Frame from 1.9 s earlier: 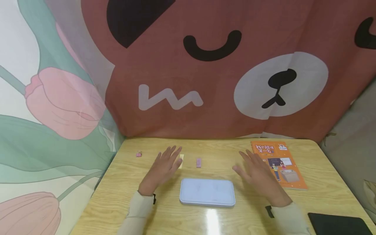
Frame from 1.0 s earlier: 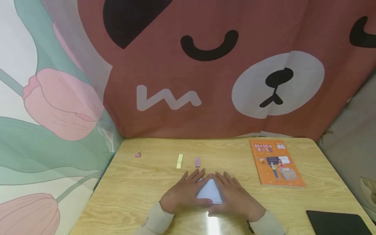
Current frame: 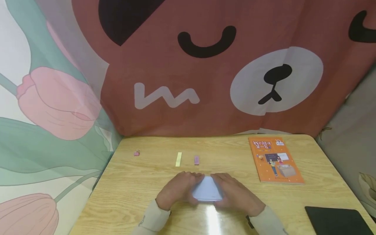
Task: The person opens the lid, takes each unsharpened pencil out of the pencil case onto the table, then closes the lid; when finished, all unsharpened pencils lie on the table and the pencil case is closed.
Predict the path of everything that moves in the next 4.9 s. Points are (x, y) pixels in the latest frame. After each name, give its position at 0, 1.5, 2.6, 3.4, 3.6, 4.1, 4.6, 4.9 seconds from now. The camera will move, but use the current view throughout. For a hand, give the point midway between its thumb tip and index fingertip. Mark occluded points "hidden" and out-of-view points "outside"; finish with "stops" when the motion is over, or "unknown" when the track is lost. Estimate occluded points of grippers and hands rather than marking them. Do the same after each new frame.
light blue pencil case: (207, 189) (205, 185) (202, 181) stops
red striped pencil: hidden hidden hidden (201, 181) (204, 182) (241, 186) (260, 194) (260, 194)
left hand: (202, 188) (190, 176) (189, 180) stops
right hand: (215, 189) (222, 170) (213, 184) (217, 182) (219, 182) (255, 189) (274, 197) (273, 197)

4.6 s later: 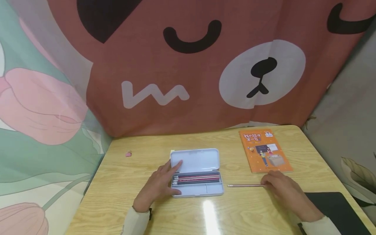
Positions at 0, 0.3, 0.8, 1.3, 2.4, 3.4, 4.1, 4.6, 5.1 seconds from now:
red striped pencil: hidden hidden hidden (194, 177) (221, 169) (250, 181) stops
right hand: (265, 187) (264, 187) (234, 177) (205, 179) (233, 171) (263, 189) (248, 185) (210, 180) (203, 184)

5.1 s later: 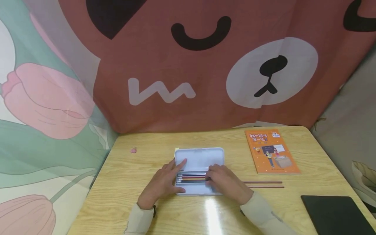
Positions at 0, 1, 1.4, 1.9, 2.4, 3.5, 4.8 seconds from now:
dark blue striped pencil: (199, 180) (221, 179) (257, 189) (259, 192) stops
right hand: (208, 184) (234, 181) (266, 191) (268, 196) (267, 195) (230, 174) (215, 182)

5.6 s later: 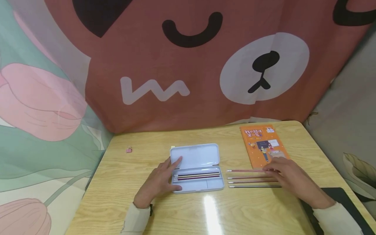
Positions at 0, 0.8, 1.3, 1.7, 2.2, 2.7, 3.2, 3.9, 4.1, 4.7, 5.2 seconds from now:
dark blue striped pencil: hidden (196, 174) (196, 174) (196, 174) (196, 174) (196, 174) (209, 170) (253, 186) (255, 190) (256, 192) (257, 192)
right hand: (266, 174) (261, 174) (261, 172) (236, 167) (207, 174) (206, 174) (219, 172) (265, 189) (268, 193) (267, 195) (253, 186)

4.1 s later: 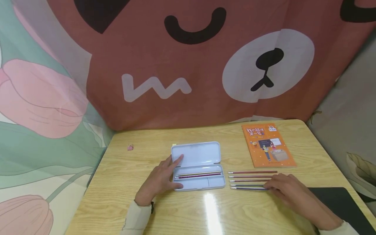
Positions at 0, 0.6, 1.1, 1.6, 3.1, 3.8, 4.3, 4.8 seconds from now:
yellow striped pencil: (198, 174) (198, 174) (198, 174) (198, 174) (198, 177) (225, 174) (257, 192) (259, 196)
right hand: (269, 193) (269, 194) (255, 186) (214, 173) (205, 178) (235, 176) (267, 195) (266, 200)

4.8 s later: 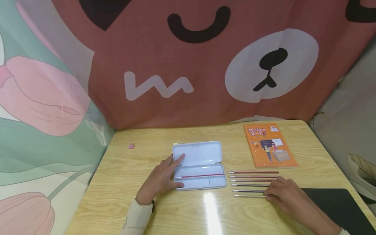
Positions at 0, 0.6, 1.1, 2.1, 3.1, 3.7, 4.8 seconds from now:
red striped pencil: (201, 176) (201, 176) (201, 176) (201, 172) (259, 198) (263, 201) (262, 201)
right hand: (267, 200) (265, 198) (235, 177) (213, 174) (272, 202) (274, 205) (213, 177)

